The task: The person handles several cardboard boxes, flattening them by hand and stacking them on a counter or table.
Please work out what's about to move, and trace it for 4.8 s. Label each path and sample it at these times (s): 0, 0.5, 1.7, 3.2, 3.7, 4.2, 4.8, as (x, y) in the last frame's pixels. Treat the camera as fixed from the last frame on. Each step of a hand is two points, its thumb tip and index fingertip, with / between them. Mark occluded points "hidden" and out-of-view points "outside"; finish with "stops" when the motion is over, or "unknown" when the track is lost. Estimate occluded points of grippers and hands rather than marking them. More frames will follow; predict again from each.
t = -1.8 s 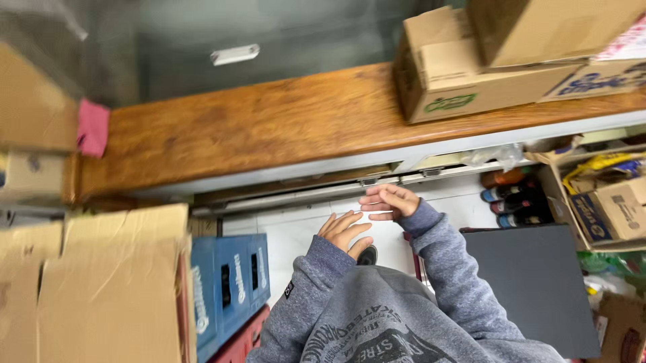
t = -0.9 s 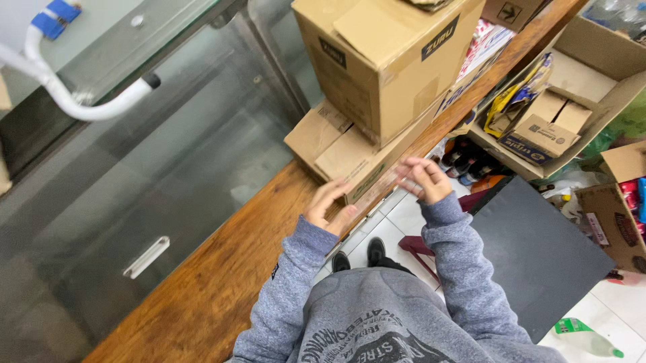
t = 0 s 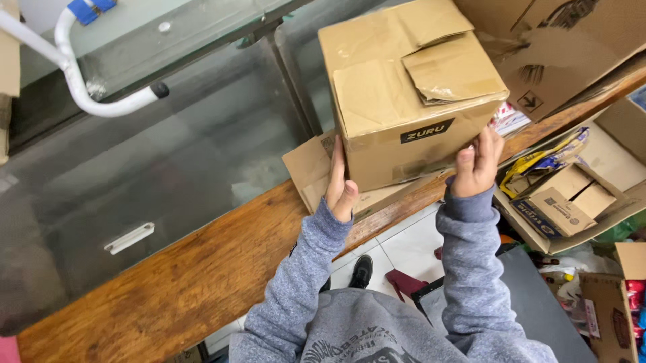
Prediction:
ZURU cardboard box: (409, 93) (306, 135) (181, 227) stops
long cardboard box with green logo: (358, 197) (358, 197) (358, 197) (391, 243) (452, 321) (500, 354) (493, 346)
left hand: (350, 181)/(337, 138) (219, 285)/(206, 224) (304, 278)/(289, 259) (310, 236)/(308, 209) (395, 288)/(393, 247) (447, 336)/(447, 286) (479, 325)/(458, 279)
right hand: (467, 152)/(483, 121) (390, 207)/(385, 170) (363, 226)/(374, 193) (505, 291)/(461, 253) outside outside outside

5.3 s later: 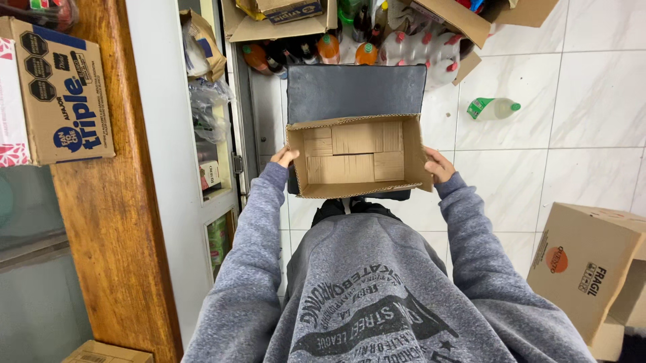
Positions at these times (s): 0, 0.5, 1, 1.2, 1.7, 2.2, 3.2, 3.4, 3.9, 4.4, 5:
long cardboard box with green logo: (355, 156) (359, 143) (361, 131) (360, 128) (363, 132) (407, 122) (365, 141) (352, 143) (295, 190) (276, 358) outside
left hand: (302, 149)/(291, 143) (250, 129)/(285, 136) (334, 139)/(292, 123) (347, 131)/(287, 111) (304, 126)/(293, 115) (352, 172)/(360, 159) (310, 184)/(321, 172) (300, 194)/(310, 183) (277, 276)/(278, 264) outside outside
right hand: (423, 159)/(423, 142) (455, 126)/(426, 124) (382, 149)/(441, 113) (384, 145)/(430, 120) (416, 134)/(437, 116) (418, 116)/(422, 114) (516, 141)/(456, 107) (494, 120)/(441, 102) (396, 127)/(375, 110) (288, 233)/(264, 232) (260, 354)/(239, 361)

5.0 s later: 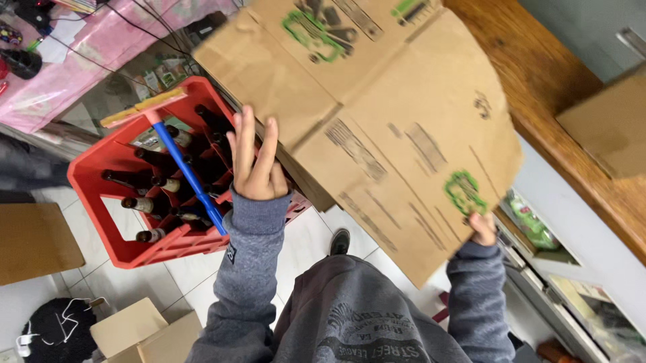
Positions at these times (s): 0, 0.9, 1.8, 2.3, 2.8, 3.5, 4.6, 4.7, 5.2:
ZURU cardboard box: (611, 126) (611, 126) (611, 126) outside (616, 295) outside outside outside outside
long cardboard box with green logo: (368, 116) (314, 88) (314, 88) hidden hidden hidden hidden hidden hidden
left hand: (265, 156)/(276, 121) (419, 209)/(422, 205) (554, 70)/(550, 64) outside/(643, 120) (637, 231)/(621, 236) outside outside outside outside
right hand: (475, 216)/(474, 180) (455, 194)/(438, 187) (645, 222)/(637, 213) outside outside/(579, 337) outside outside outside outside

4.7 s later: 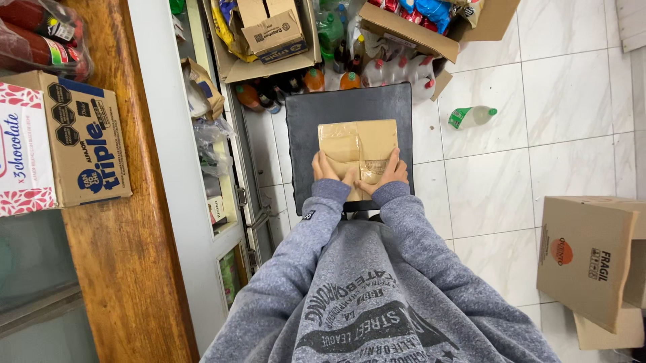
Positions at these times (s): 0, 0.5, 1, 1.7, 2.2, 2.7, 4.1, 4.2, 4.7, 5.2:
ZURU cardboard box: (359, 158) (358, 157) (348, 157) (357, 138) (364, 137) (354, 133) (378, 134) (379, 134) (373, 146) (366, 144)
left hand: (355, 171)/(322, 148) (363, 147)/(317, 129) (311, 136)/(306, 137) (277, 128)/(309, 131) (336, 153)/(315, 135) (366, 131)/(307, 106) (348, 171)/(340, 158) (347, 171)/(328, 159) (336, 169)/(318, 167) (391, 176)/(363, 140)
right hand: (354, 187)/(399, 148) (368, 179)/(395, 148) (401, 170)/(394, 147) (415, 139)/(406, 137) (370, 160)/(412, 120) (362, 168)/(401, 120) (391, 147)/(387, 147) (395, 134)/(388, 133) (411, 157)/(412, 144) (392, 156)/(390, 125)

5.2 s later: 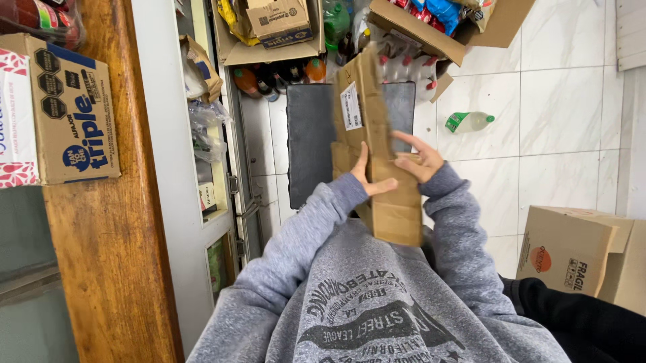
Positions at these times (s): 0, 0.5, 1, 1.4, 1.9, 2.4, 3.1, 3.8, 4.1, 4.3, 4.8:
ZURU cardboard box: (371, 146) (332, 154) (303, 147) (320, 147) (289, 167) (227, 243) outside outside outside outside outside
left hand: (393, 180)/(366, 140) (324, 167)/(317, 148) (277, 181)/(275, 155) (254, 184)/(250, 175) (225, 229)/(207, 210) (213, 328)/(207, 318) outside outside outside outside outside
right hand: (396, 161)/(396, 129) (359, 165)/(343, 154) (372, 143)/(365, 136) (407, 120)/(412, 95) (387, 123)/(388, 85) (312, 113)/(299, 101) (236, 259)/(205, 276) outside outside outside outside

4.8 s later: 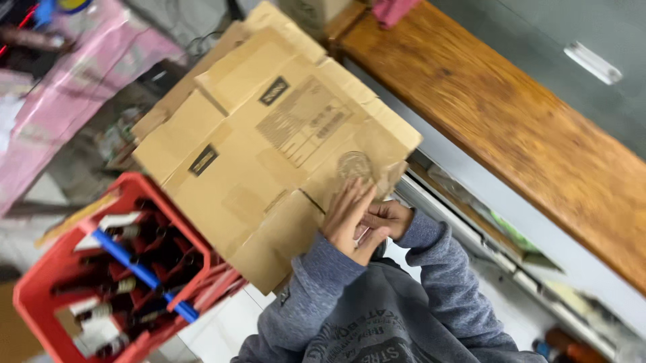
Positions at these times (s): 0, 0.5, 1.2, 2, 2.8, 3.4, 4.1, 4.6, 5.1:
left hand: (392, 230)/(377, 190) (497, 275)/(510, 261) outside outside outside outside outside outside outside
right hand: (360, 214)/(353, 223) (469, 246)/(456, 226) outside outside outside outside (571, 250)/(604, 241) outside outside

